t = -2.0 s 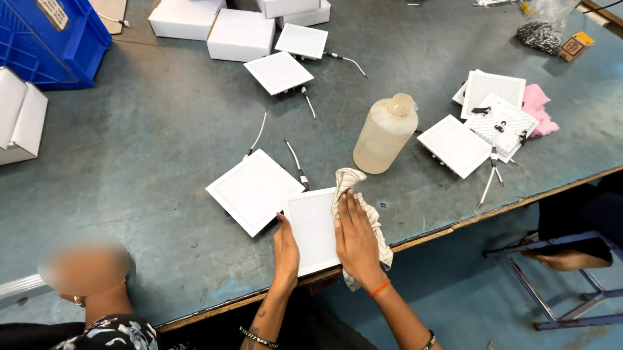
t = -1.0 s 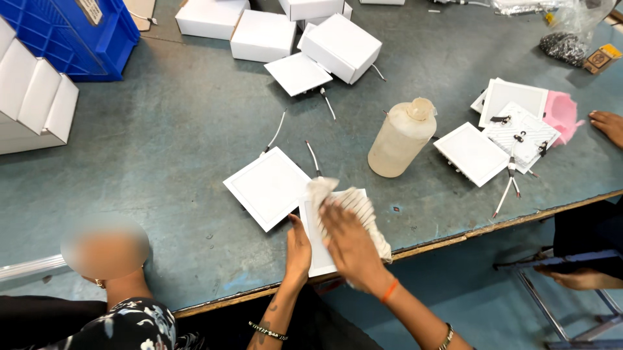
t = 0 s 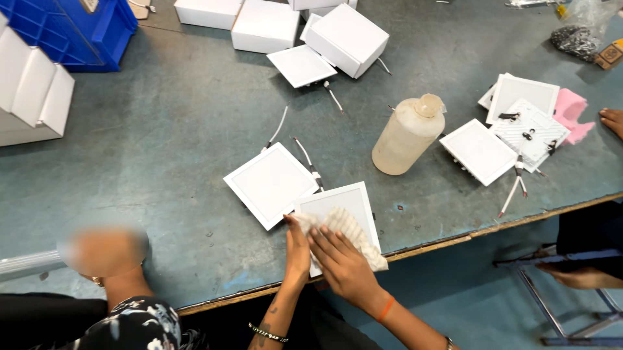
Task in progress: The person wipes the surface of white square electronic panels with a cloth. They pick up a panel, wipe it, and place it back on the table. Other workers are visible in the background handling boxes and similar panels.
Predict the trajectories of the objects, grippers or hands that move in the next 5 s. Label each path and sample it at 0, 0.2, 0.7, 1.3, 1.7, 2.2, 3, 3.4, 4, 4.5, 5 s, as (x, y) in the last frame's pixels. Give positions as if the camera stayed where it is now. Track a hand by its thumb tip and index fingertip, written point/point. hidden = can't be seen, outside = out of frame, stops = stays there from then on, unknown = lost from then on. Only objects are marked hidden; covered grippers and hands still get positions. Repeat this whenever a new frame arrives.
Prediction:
striped cream cloth: (345, 231) (377, 237) (375, 244) (368, 247) (382, 233) (392, 217) (393, 218) (391, 222) (342, 208) (332, 193) (329, 210)
white square LED panel: (337, 227) (336, 229) (335, 228) (335, 220) (335, 221) (291, 156) (251, 88) stops
white square LED panel: (272, 185) (272, 185) (272, 185) (272, 185) (272, 185) (272, 185) (272, 185) (283, 185) (317, 208) stops
left hand: (287, 219)/(313, 214) (293, 216)/(316, 228) (305, 213)/(315, 235) (307, 212)/(315, 227) (309, 211)/(317, 232) (254, 160)/(272, 161) (242, 109)/(236, 124) (266, 160)/(250, 164) (286, 197)/(286, 205) (278, 199)/(285, 220) (276, 200)/(290, 223)
right hand: (322, 261)/(313, 238) (364, 255)/(352, 237) (365, 268)/(354, 245) (361, 275)/(346, 254) (382, 252)/(367, 232) (402, 213)/(394, 192) (397, 214)/(391, 192) (397, 215)/(390, 194) (336, 195)/(338, 171) (302, 190)/(300, 167) (299, 224)/(297, 199)

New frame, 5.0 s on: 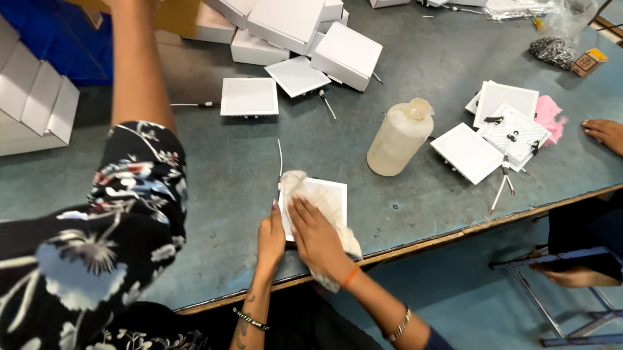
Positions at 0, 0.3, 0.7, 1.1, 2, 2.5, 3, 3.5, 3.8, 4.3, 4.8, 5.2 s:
striped cream cloth: (326, 214) (359, 205) (335, 220) (343, 205) (316, 230) (329, 246) (319, 236) (378, 240) (378, 230) (322, 197) (357, 230) (317, 241)
white square LED panel: (313, 211) (315, 216) (314, 216) (310, 220) (312, 217) (303, 218) (310, 220) (303, 219) (305, 219) (297, 220) (305, 221) (289, 208)
left hand: (275, 205)/(288, 228) (277, 209)/(283, 229) (275, 210)/(292, 229) (275, 212)/(292, 223) (268, 207)/(291, 212) (267, 204)/(280, 208) (270, 209)/(288, 213) (274, 214)/(283, 224) (280, 216)/(286, 229) (279, 220)/(285, 231) (279, 219)/(284, 238) (262, 209)/(273, 220)
right hand: (298, 228)/(296, 204) (331, 198)/(332, 177) (310, 245)/(306, 221) (310, 203)/(308, 181) (308, 254)/(283, 245) (334, 272)/(306, 259) (303, 258)/(286, 238) (352, 248)/(343, 229) (372, 250)/(361, 227) (307, 207)/(297, 188) (342, 244)/(332, 224) (343, 270)/(323, 249)

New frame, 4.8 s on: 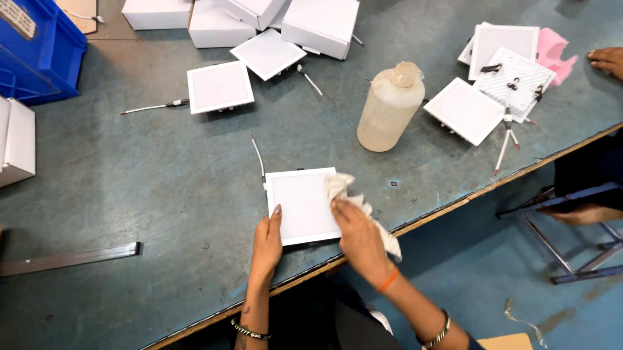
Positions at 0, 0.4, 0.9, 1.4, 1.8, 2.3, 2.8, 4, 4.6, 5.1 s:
striped cream cloth: (360, 209) (318, 231) (418, 185) (420, 182) (421, 169) (420, 165) (417, 169) (421, 185) (306, 198) (350, 186)
white square LED panel: (305, 206) (289, 194) (226, 148) (234, 145) stops
white square LED panel: (464, 111) (464, 111) (464, 111) (464, 111) (464, 111) (464, 111) (458, 101) (307, 211) stops
translucent plastic bottle: (390, 108) (390, 108) (390, 108) (390, 105) (396, 78) (396, 66) stops
left hand: (277, 210)/(286, 227) (259, 201)/(272, 209) (230, 165)/(214, 160) (392, 143)/(353, 113) (391, 118)/(367, 96) (447, 120)/(439, 134) (456, 115)/(444, 125) (279, 202)/(287, 203) (274, 200)/(295, 211) (280, 199)/(290, 215)
right hand: (346, 226)/(332, 207) (350, 256)/(325, 238) (435, 161)/(427, 151) (435, 161)/(428, 151) (437, 165)/(428, 156) (433, 168)/(424, 160) (422, 168)/(415, 167) (460, 153)/(423, 140) (289, 236)/(281, 208) (330, 207)/(326, 183)

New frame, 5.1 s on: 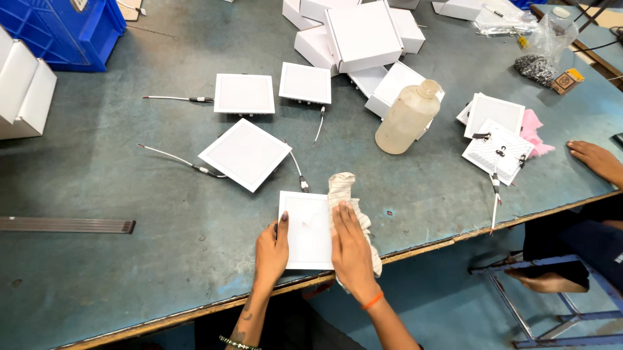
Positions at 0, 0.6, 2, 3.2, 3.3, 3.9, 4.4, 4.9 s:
striped cream cloth: (354, 214) (354, 213) (308, 209) (326, 256) (321, 257) (321, 262) (354, 219) (358, 247)
right hand: (332, 230)/(332, 207) (337, 219)/(336, 198) (283, 231)/(279, 199) (324, 282)/(303, 265) (311, 286)/(294, 269) (313, 291)/(293, 274) (368, 244)/(344, 226) (370, 278)/(346, 256)

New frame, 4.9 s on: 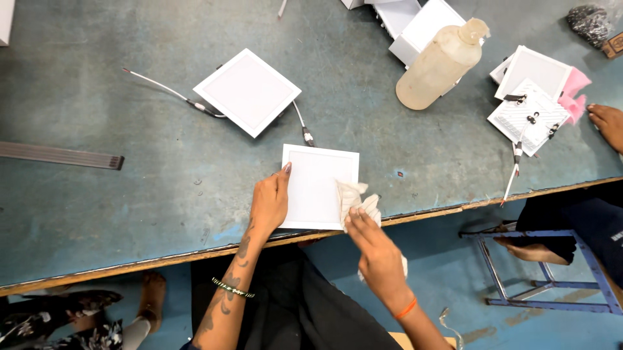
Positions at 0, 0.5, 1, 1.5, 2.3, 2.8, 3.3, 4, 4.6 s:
striped cream cloth: (362, 209) (312, 149) (311, 150) (324, 192) (314, 151) (362, 197) (412, 183) stops
white square LED panel: (247, 92) (247, 92) (247, 92) (247, 92) (247, 92) (247, 92) (247, 92) (247, 92) (224, 90)
white square LED panel: (319, 188) (309, 205) (306, 206) (313, 200) (319, 197) (316, 211) (337, 218) (288, 84) (282, 73)
left hand: (287, 167)/(289, 177) (283, 163)/(283, 183) (279, 163)/(283, 184) (281, 165)/(284, 185) (281, 168)/(288, 180) (297, 173)/(287, 185) (315, 179)/(292, 164) (259, 122)/(264, 100) (271, 125)/(245, 80)
right hand: (370, 241)/(349, 216) (308, 175)/(285, 159) (309, 176)/(285, 157) (318, 215)/(288, 202) (293, 176)/(282, 150) (350, 155)/(349, 144) (440, 163)/(431, 158) (435, 164)/(428, 156) (432, 163)/(427, 156)

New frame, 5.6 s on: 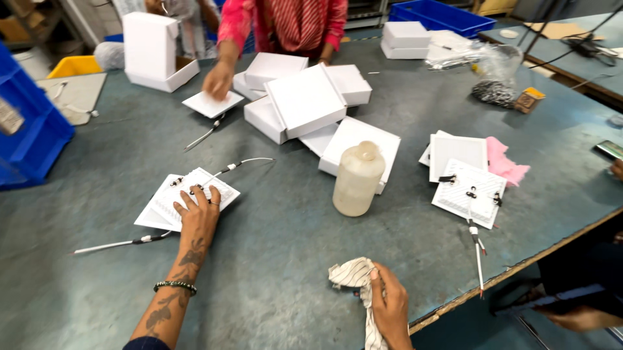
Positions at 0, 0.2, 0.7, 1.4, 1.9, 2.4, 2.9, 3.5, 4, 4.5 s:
striped cream cloth: (362, 290) (358, 284) (352, 283) (398, 286) (395, 298) (390, 298) (331, 301) (267, 315) (294, 326) (296, 327)
white square LED panel: (161, 209) (169, 184) (186, 139) hidden hidden hidden hidden hidden hidden hidden
white square LED panel: (198, 197) (206, 174) (213, 128) (442, 55) (442, 55) (442, 55) (442, 55) hidden hidden hidden
white square LED panel: (470, 192) (470, 192) (470, 192) (470, 192) (478, 217) (376, 276) outside (280, 341) (272, 340) (266, 341)
left hand: (207, 203)/(208, 185) (216, 179)/(216, 163) (240, 168)/(239, 147) (461, 218)/(435, 211) (476, 209)/(457, 201) (344, 307)/(343, 276) outside (224, 335)/(249, 315) (229, 333)/(246, 325) (228, 330)/(238, 326)
right hand: (375, 272)/(374, 263) (375, 272)/(372, 264) (372, 272)/(370, 264) (413, 272)/(413, 266) (405, 271)/(405, 266) (406, 268)/(403, 264) (343, 277)/(338, 260) (247, 346)/(237, 308) outside/(268, 319) outside/(273, 322)

